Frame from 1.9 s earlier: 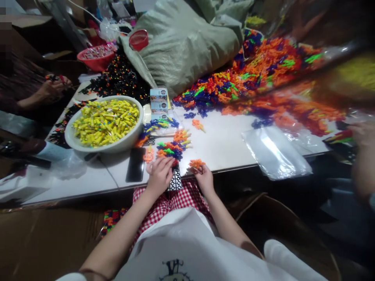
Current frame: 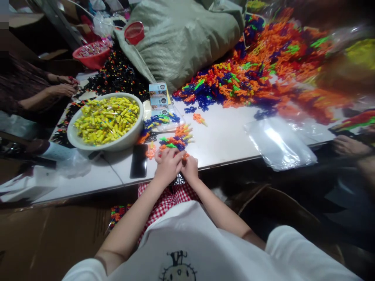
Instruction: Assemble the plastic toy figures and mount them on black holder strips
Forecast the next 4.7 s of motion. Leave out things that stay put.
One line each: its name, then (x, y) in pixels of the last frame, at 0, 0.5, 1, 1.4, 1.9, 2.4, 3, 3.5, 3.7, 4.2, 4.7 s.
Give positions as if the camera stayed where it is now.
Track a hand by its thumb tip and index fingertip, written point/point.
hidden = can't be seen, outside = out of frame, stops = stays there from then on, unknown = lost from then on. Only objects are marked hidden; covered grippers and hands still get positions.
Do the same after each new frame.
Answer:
black holder strip with colorful toy figures: (175, 152) (173, 167) (173, 169) (172, 169) (172, 167) (172, 165) (171, 162) (176, 160) (174, 157) stops
orange plastic toy figure: (185, 156) (185, 158) (185, 159) (185, 160) (183, 159) (182, 159) (175, 157) hidden hidden hidden hidden
orange plastic toy figure: (199, 119) (199, 119) (199, 119) (199, 119) (199, 119) (199, 119) (198, 120) (214, 124) (205, 155) (181, 163) (177, 166)
left hand: (180, 160)/(185, 153) (188, 147)/(194, 142) (190, 150)/(193, 145) (188, 146)/(192, 140) (183, 143)/(185, 137) (180, 141)/(183, 134) (164, 155)/(167, 145) (177, 182)/(179, 172) (182, 183)/(184, 172) (179, 187)/(179, 174) (178, 186)/(178, 173)
right hand: (179, 161)/(180, 160) (179, 162)/(181, 160) (181, 163)/(182, 160) (183, 163)/(182, 162) (181, 163)/(183, 162) (181, 163)/(182, 161) (200, 131)/(199, 130) (213, 137)/(215, 135) (199, 162)/(200, 159) (178, 170)/(179, 169) (177, 170)/(177, 169)

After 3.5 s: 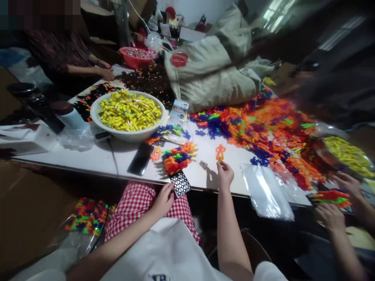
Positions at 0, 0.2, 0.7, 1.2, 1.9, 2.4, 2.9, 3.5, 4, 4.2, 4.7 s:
orange plastic toy figure: (220, 152) (206, 176) (180, 176) (175, 176) (173, 173) (171, 170) stops
dark blue plastic toy figure: hidden hidden hidden hidden hidden hidden (209, 158) (189, 175) (182, 176) stops
left hand: (171, 192)/(176, 183) (176, 194)/(181, 184) (171, 198)/(175, 185) (169, 196)/(174, 183) (163, 188)/(170, 181) (165, 181)/(168, 178) (172, 174)/(167, 170) (172, 172)/(169, 172) (171, 173)/(169, 173) (171, 173)/(169, 174) (168, 174)/(167, 172)
right hand: (217, 163)/(218, 162) (200, 180)/(200, 177) (176, 180)/(177, 180) (175, 180)/(176, 179) (174, 180)/(173, 177) (195, 156)/(192, 153) (207, 166)/(204, 165) (186, 179)/(188, 178) (179, 174)/(180, 176) stops

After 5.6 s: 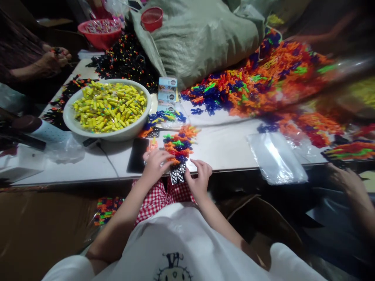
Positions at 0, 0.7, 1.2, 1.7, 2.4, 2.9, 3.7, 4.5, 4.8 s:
black holder strip with colorful toy figures: (178, 158) (177, 155) (173, 157) (172, 157) (171, 156) (170, 156) (169, 156) stops
right hand: (186, 167)/(189, 159) (172, 164)/(173, 165) (171, 163)/(173, 166) (171, 161)/(172, 163) (171, 162)/(175, 155) (170, 163)/(172, 154) (168, 163)/(174, 161) (172, 162)/(173, 164) (171, 163)/(172, 166)

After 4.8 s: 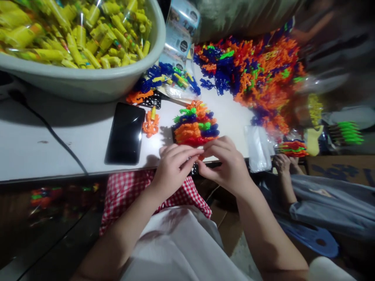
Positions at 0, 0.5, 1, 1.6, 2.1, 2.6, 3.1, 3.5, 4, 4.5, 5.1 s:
black holder strip with colorful toy figures: (193, 140) (196, 142) (197, 141) (195, 146) (190, 145) (186, 144) stops
orange plastic toy figure: (198, 156) (196, 156) (197, 153) (193, 153) (191, 157) (198, 191) (249, 258) outside outside hidden hidden
left hand: (196, 157)/(203, 151) (192, 154)/(196, 152) (190, 149)/(195, 150) (196, 155)/(195, 150) (187, 157)/(192, 155) (225, 204)/(211, 184) (246, 249)/(260, 233) outside unknown
right hand: (200, 158)/(203, 163) (199, 161)/(201, 159) (199, 156)/(201, 159) (208, 166)/(211, 156) (185, 180)/(181, 169) (214, 190)/(207, 184) outside/(256, 228) outside/(294, 265) unknown

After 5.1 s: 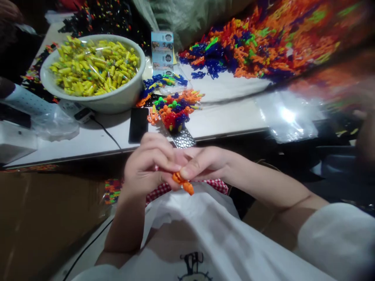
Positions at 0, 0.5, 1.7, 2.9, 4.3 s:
orange plastic toy figure: (183, 182) (186, 183) (176, 171) (159, 164) (186, 160)
left hand: (183, 183)/(177, 172) (184, 182)/(173, 181) (181, 174)/(181, 168) (165, 164)/(167, 157) (194, 160)/(192, 160)
right hand: (183, 178)/(174, 178) (182, 179)/(182, 182) (178, 179)/(187, 168) (159, 157)/(177, 161) (200, 145)/(196, 149)

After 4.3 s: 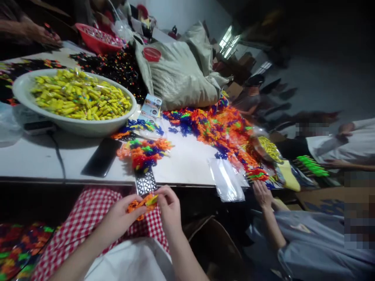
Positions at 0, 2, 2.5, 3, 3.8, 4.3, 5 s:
orange plastic toy figure: (141, 206) (191, 103) hidden hidden hidden hidden hidden
small yellow candy tube: (152, 201) (195, 149) (200, 139) (205, 153) (190, 154) (179, 163) (169, 161)
orange plastic toy figure: hidden hidden (207, 137) (193, 149) (159, 151) (164, 163) (161, 161)
left hand: (149, 207)/(147, 207) (193, 104)/(189, 94) unknown
right hand: (158, 192)/(154, 195) (192, 147)/(193, 149) (198, 138)/(199, 137) (197, 150)/(201, 152) (187, 155)/(189, 149) (184, 162)/(177, 161) (175, 159)/(169, 162)

